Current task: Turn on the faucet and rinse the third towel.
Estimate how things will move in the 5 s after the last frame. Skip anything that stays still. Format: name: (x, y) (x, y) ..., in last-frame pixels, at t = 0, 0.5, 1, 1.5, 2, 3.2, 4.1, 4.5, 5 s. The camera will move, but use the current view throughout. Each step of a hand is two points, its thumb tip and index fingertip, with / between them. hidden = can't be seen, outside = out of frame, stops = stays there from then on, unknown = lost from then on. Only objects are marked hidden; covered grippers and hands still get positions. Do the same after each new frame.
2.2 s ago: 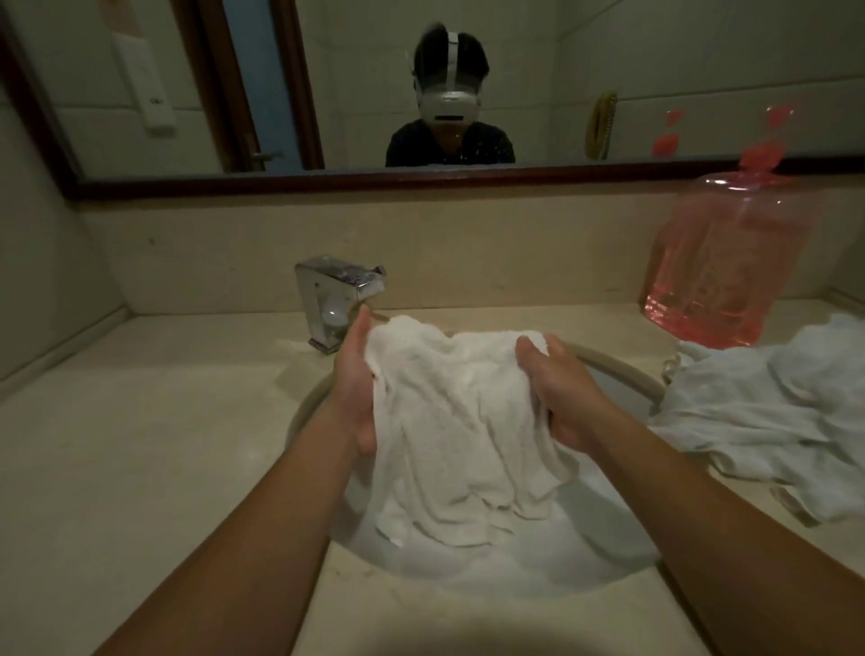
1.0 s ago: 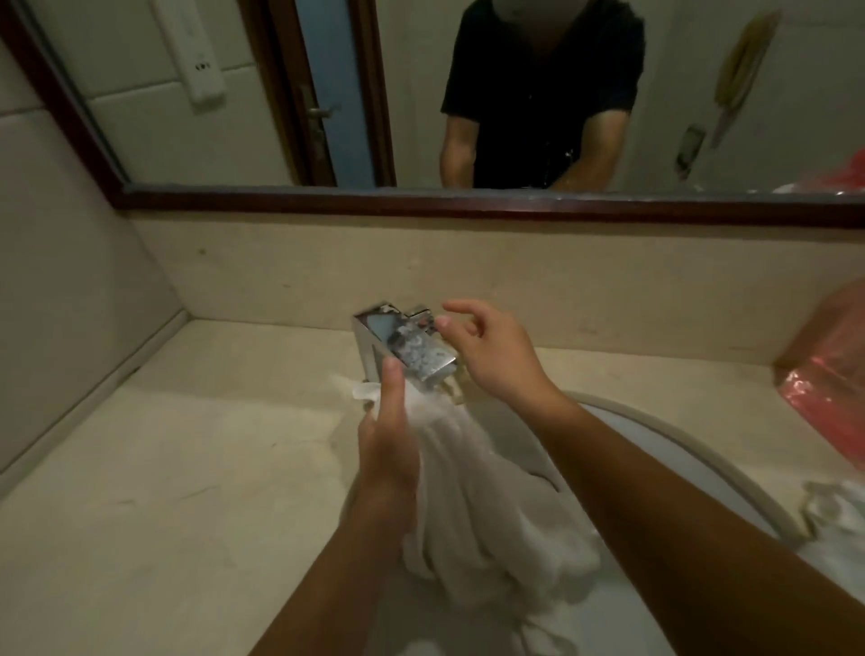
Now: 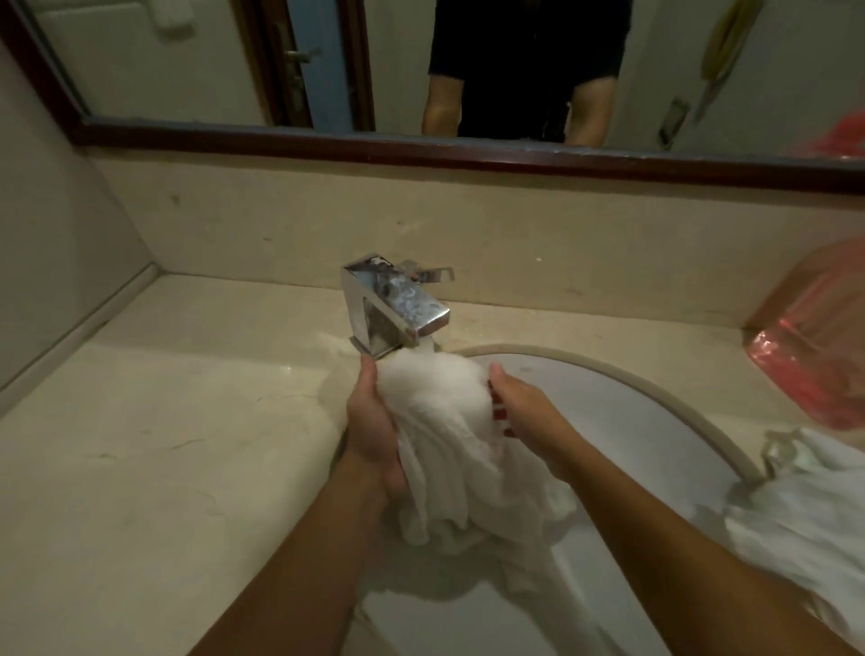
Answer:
white towel: (453, 446) (460, 441) (466, 440) (465, 442) (461, 439) (464, 427) (438, 428) (441, 436) (440, 439)
left hand: (370, 351)/(426, 358) (383, 341)/(435, 344) (406, 332)/(452, 346) (426, 339)/(464, 361) (418, 338)/(425, 342) (423, 347)/(394, 326) (392, 338)/(419, 344) (400, 339)/(410, 341) (383, 328)/(396, 341)
right hand: (491, 362)/(477, 384) (492, 354)/(485, 350) (495, 367)/(515, 357) (482, 375)/(489, 354) (470, 393)/(475, 385) (498, 351)/(491, 334) (472, 358)/(461, 364) (456, 355)/(453, 357) (474, 347)/(464, 369)

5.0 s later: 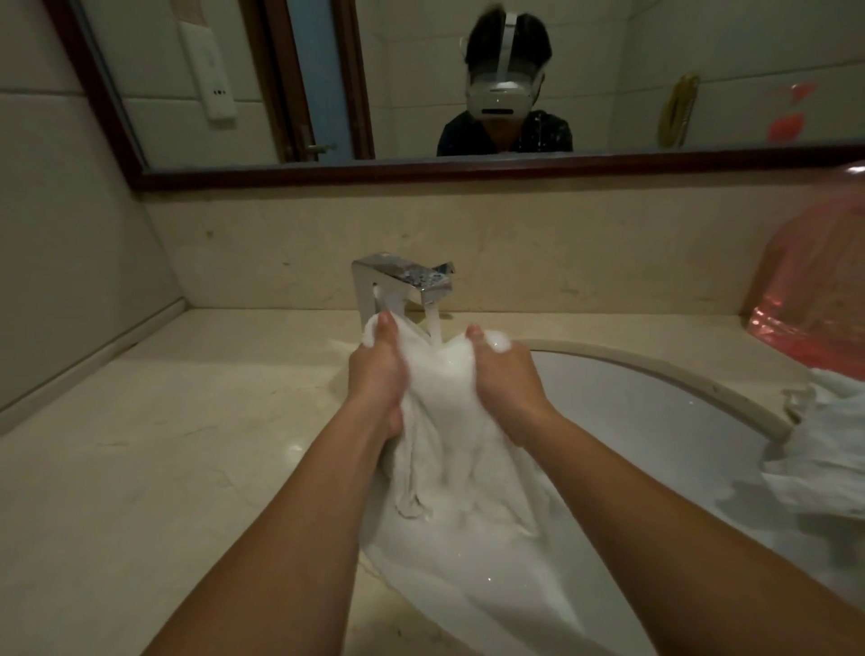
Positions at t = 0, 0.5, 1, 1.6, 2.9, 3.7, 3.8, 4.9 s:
white towel: (450, 426) (463, 417) (454, 419) (456, 413) (462, 421) (445, 412) (440, 411) (423, 404)
left hand: (388, 311)/(401, 336) (398, 306)/(447, 323) (405, 310)/(441, 343) (376, 316)/(425, 321) (404, 309)/(435, 342) (366, 308)/(417, 332) (365, 298)/(419, 327) (330, 320)/(327, 345)
right hand: (475, 323)/(468, 354) (484, 334)/(477, 335) (473, 319)/(455, 350) (487, 353)/(470, 331) (473, 339)/(473, 326) (436, 368)/(438, 416) (458, 399)/(456, 385) (412, 296)/(418, 332)

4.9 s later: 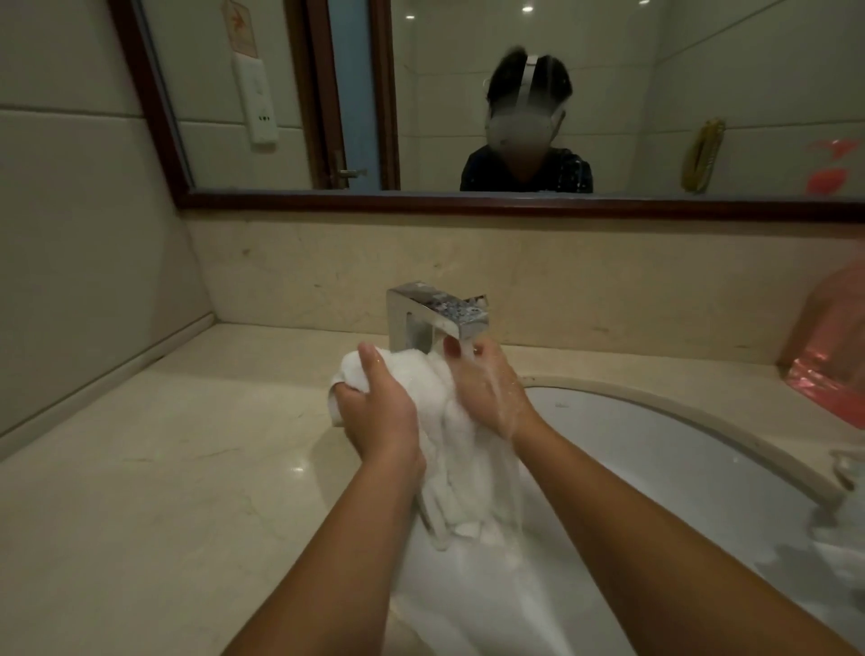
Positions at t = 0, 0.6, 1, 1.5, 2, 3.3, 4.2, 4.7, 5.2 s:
white towel: (450, 440) (452, 431) (445, 435) (451, 440) (452, 441) (445, 432) (476, 421) (495, 442) (477, 453)
left hand: (363, 348)/(356, 372) (323, 344)/(336, 362) (329, 335)/(341, 353) (351, 333)/(338, 360) (317, 334)/(327, 360) (363, 312)/(387, 339) (374, 348)/(435, 348) (442, 319)/(471, 352) (399, 335)/(457, 361)
right hand: (445, 329)/(448, 364) (478, 398)/(470, 373) (474, 348)/(463, 397) (465, 421)/(452, 364) (519, 463)/(510, 408) (454, 390)/(458, 384) (508, 393)/(543, 360) (515, 363)/(491, 373) (489, 358)/(461, 394)

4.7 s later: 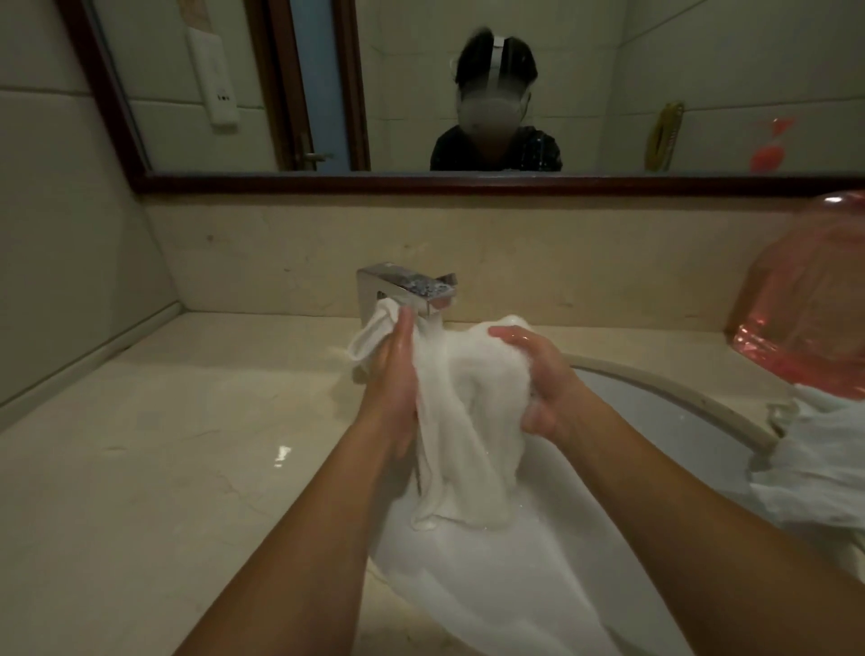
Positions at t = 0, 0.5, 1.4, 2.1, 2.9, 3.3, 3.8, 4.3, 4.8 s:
white towel: (466, 413) (449, 424) (459, 425) (454, 423) (452, 435) (447, 419) (455, 416) (444, 428) (463, 426)
left hand: (410, 295)/(442, 329) (370, 314)/(429, 339) (393, 322)/(410, 358) (391, 298)/(409, 330) (404, 320)/(428, 352) (361, 307)/(402, 344) (404, 313)/(391, 345) (385, 326)/(336, 284) (440, 378)/(405, 366)
right hand: (483, 336)/(461, 347) (458, 332)/(434, 370) (476, 351)/(460, 360) (468, 350)/(464, 319) (449, 348)/(456, 371) (438, 398)/(441, 388) (469, 369)/(453, 367) (450, 405)/(472, 345) (478, 357)/(476, 367)

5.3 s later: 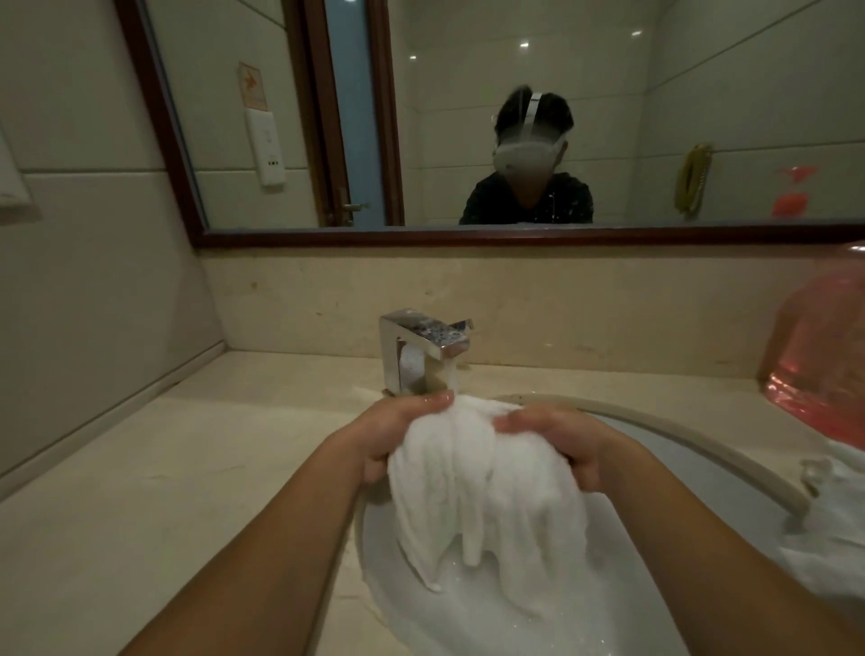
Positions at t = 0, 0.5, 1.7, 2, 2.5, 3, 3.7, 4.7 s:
white towel: (484, 487) (479, 454) (466, 476) (470, 462) (478, 436) (471, 430) (503, 445) (481, 438)
left hand: (457, 403)/(458, 421) (427, 372)/(451, 388) (421, 367)/(442, 398) (390, 360)/(431, 404) (432, 348)/(475, 396) (381, 362)/(426, 387) (409, 369)/(455, 407) (415, 360)/(446, 397)
right hand: (491, 431)/(484, 434) (492, 418)/(484, 420) (482, 380)/(468, 410) (452, 404)/(467, 420) (485, 366)/(468, 382) (509, 380)/(529, 377) (526, 390)/(483, 396) (513, 379)/(487, 393)

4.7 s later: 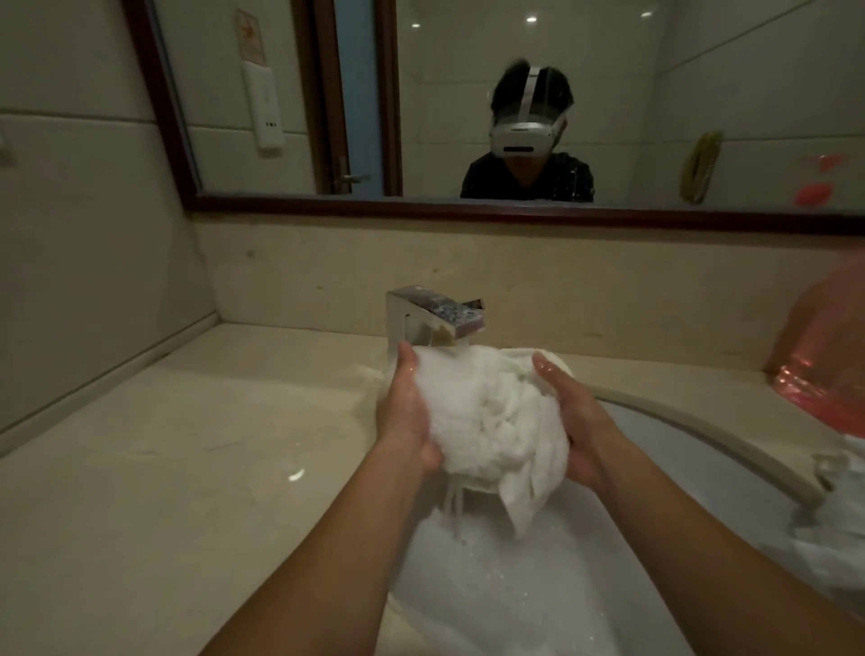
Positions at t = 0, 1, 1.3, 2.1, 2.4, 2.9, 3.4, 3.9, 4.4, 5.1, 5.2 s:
white towel: (489, 422) (473, 415) (502, 413) (480, 412) (444, 425) (448, 420) (486, 409) (477, 423) (477, 416) (477, 429) (474, 433)
left hand: (425, 340)/(451, 379) (403, 333)/(396, 348) (417, 332)/(431, 360) (383, 340)/(426, 357) (343, 342)/(401, 348) (321, 355)/(377, 345) (430, 321)/(435, 348) (437, 333)/(456, 356) (432, 336)/(446, 342) (452, 338)/(469, 366) (442, 345)/(461, 376)
right hand: (526, 363)/(497, 376) (502, 383)/(521, 366) (552, 372)/(522, 358) (530, 380)/(507, 373) (474, 389)/(472, 412) (523, 393)/(493, 390) (540, 357)/(506, 349) (495, 340)/(472, 348) (489, 345)/(489, 343) (500, 353)/(490, 370) (497, 356)/(488, 375)

